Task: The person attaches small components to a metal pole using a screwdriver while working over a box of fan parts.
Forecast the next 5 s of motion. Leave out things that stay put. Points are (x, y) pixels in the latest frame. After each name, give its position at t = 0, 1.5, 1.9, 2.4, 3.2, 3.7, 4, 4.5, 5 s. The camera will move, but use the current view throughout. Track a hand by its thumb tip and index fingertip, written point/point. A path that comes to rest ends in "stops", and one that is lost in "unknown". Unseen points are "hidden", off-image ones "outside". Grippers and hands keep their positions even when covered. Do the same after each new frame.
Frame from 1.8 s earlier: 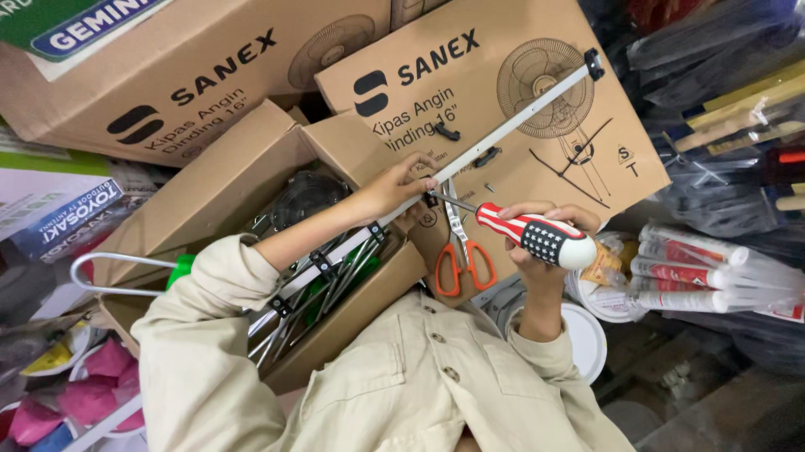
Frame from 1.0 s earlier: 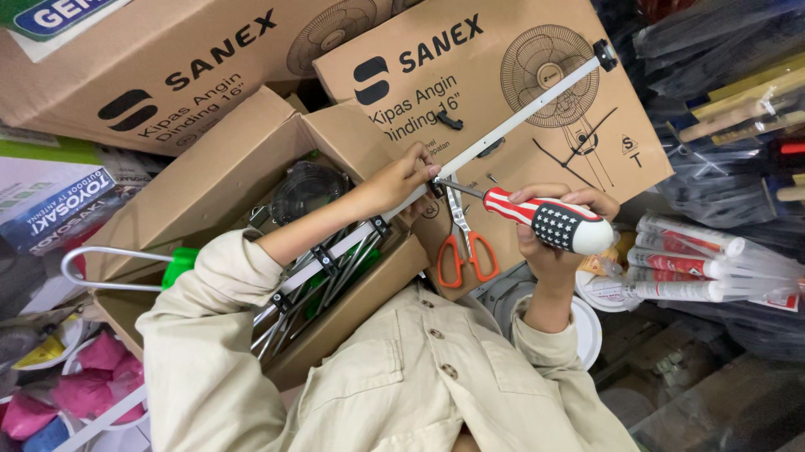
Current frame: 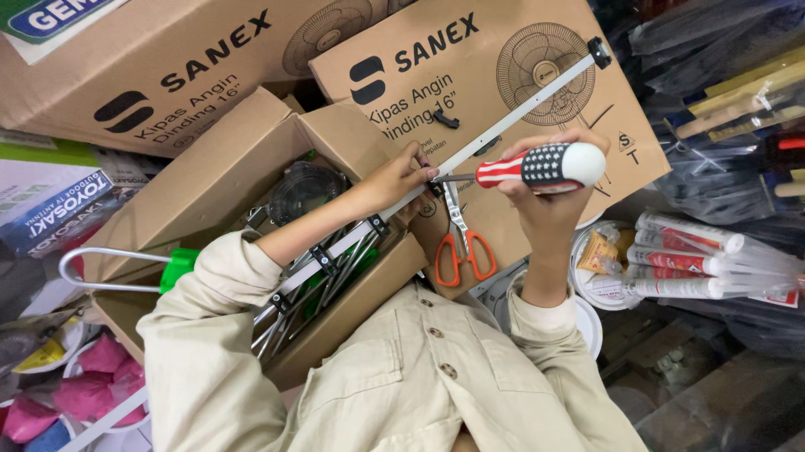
stars-and-stripes screwdriver: (526, 168) (520, 166) (512, 151) (489, 150) (515, 146) (471, 168) (466, 163) stops
left hand: (435, 168)/(424, 168) (432, 158)/(423, 164) (432, 161)/(423, 165) (434, 161)/(425, 166) (428, 157)/(424, 162) (428, 150)/(421, 162) (425, 146)/(426, 159) (426, 150)/(423, 159) (426, 156)/(424, 158)
right hand: (496, 186)/(557, 148) (493, 181)/(536, 142) (469, 162)/(525, 118) (473, 171)/(496, 119) (493, 157)/(531, 116) (451, 184)/(471, 154) (441, 173)/(459, 151) (443, 170)/(461, 148) (440, 175)/(456, 153)

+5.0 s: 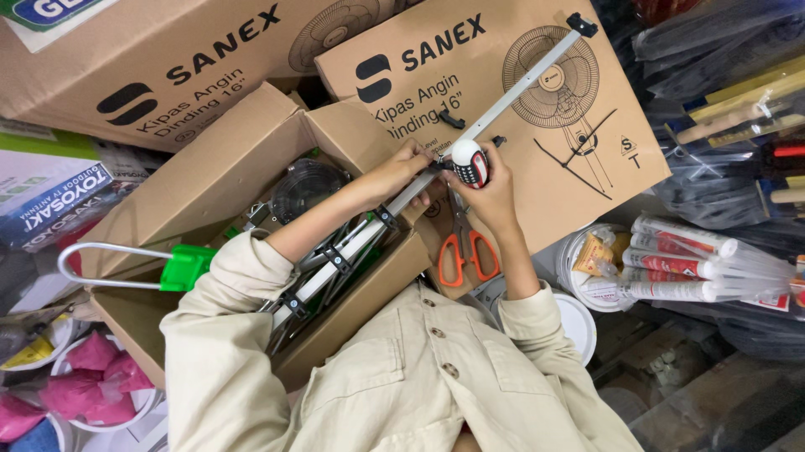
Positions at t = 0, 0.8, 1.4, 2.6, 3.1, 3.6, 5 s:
stars-and-stripes screwdriver: (468, 164) (458, 174) (459, 175) (568, 166) (560, 129) (549, 126) (512, 124)
left hand: (430, 154)/(428, 157) (431, 156)/(428, 158) (435, 158)/(439, 173) stops
right hand: (445, 174)/(461, 152) (439, 180)/(456, 163) (434, 177)/(453, 160) (538, 154)/(567, 143) (541, 140)/(560, 107) (530, 138)/(548, 107) (495, 152)/(504, 109)

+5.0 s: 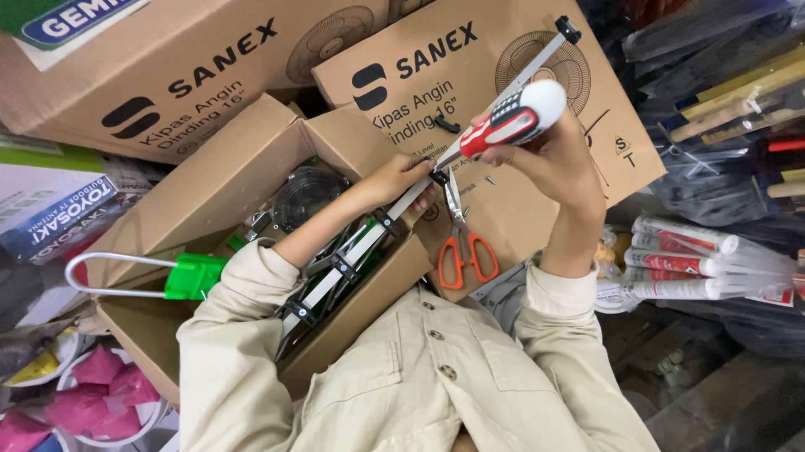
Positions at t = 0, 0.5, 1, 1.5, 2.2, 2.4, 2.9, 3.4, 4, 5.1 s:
stars-and-stripes screwdriver: (502, 126) (502, 131) (492, 129) (496, 115) (503, 113) (493, 109) (498, 113) (499, 124) (487, 123) (496, 136)
right hand: (486, 153)/(493, 111) (466, 154)/(496, 116) (470, 156)/(490, 113) (482, 147)/(464, 111) (486, 147)/(470, 107) (478, 140)/(463, 122) (461, 151)/(475, 110) (481, 151)/(497, 105) (476, 154)/(469, 120) (466, 131)/(504, 120)

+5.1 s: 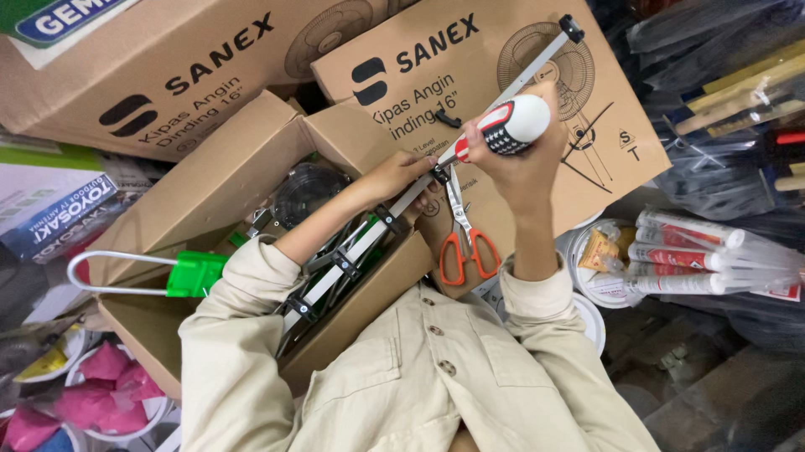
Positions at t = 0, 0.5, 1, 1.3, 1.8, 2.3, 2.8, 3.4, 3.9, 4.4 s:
stars-and-stripes screwdriver: (497, 132) (498, 134) (527, 115) (479, 121) (478, 138) (476, 146) (538, 147) (480, 121) (503, 144) (484, 130)
right hand: (467, 128)/(505, 116) (485, 159)/(509, 76) (505, 91)/(574, 73) (454, 138)/(488, 89) (450, 160)/(484, 113) (473, 170)/(482, 116) (531, 130)/(579, 119) (471, 157)/(462, 119) (481, 128)/(508, 117) (456, 163)/(461, 147)

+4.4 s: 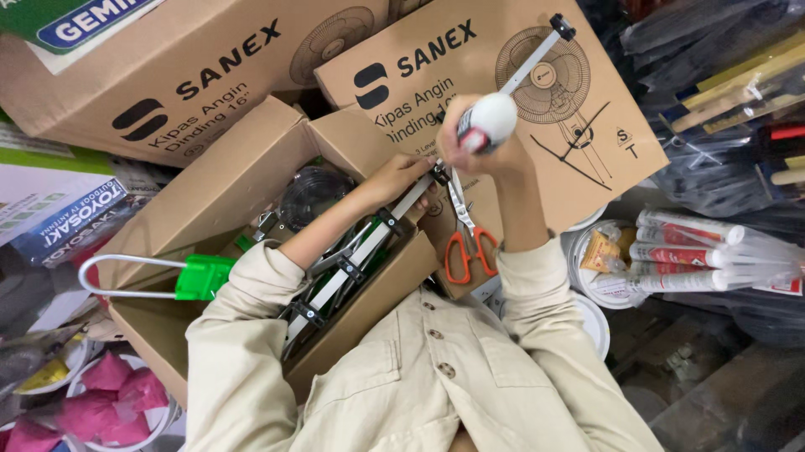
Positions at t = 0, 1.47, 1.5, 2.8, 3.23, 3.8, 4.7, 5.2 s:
stars-and-stripes screwdriver: (479, 131) (488, 131) (488, 133) (490, 119) (515, 127) (499, 131) (520, 82) (501, 93)
right hand: (452, 163)/(458, 147) (478, 160)/(508, 112) (479, 162)/(511, 116) (455, 161)/(470, 154) (473, 118)/(480, 132) (469, 171)/(476, 165) (478, 115)/(485, 123) (451, 99)/(464, 117)

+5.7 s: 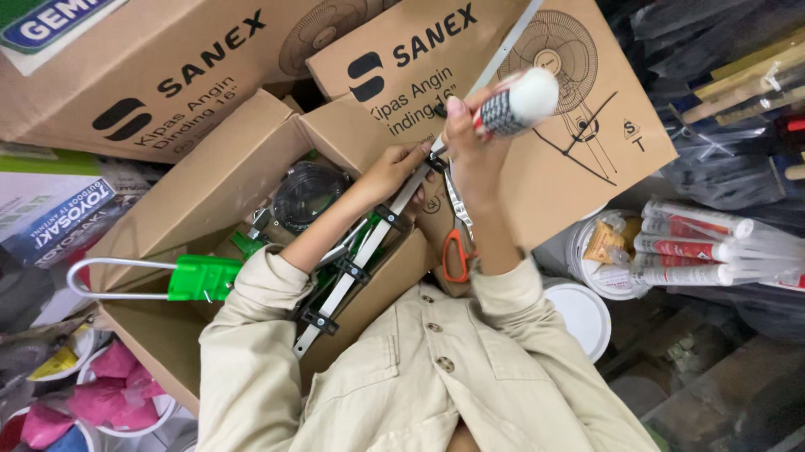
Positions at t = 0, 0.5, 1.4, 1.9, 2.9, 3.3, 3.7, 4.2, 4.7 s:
stars-and-stripes screwdriver: (503, 110) (489, 78) (508, 93) (504, 101) (500, 92) (500, 99) (513, 97) (521, 122) (514, 95)
left hand: (426, 146)/(432, 168) (431, 145)/(441, 163) (432, 162)/(435, 149) (438, 166)/(432, 149) (426, 150)/(438, 151) (429, 152)/(443, 154) stops
right hand: (452, 109)/(465, 119) (509, 99)/(479, 16) (527, 97)/(505, 75) (523, 111)/(500, 88) (525, 76)/(515, 44) (523, 122)/(495, 68) (540, 105)/(511, 73) (515, 96)/(531, 88) (474, 97)/(493, 83)

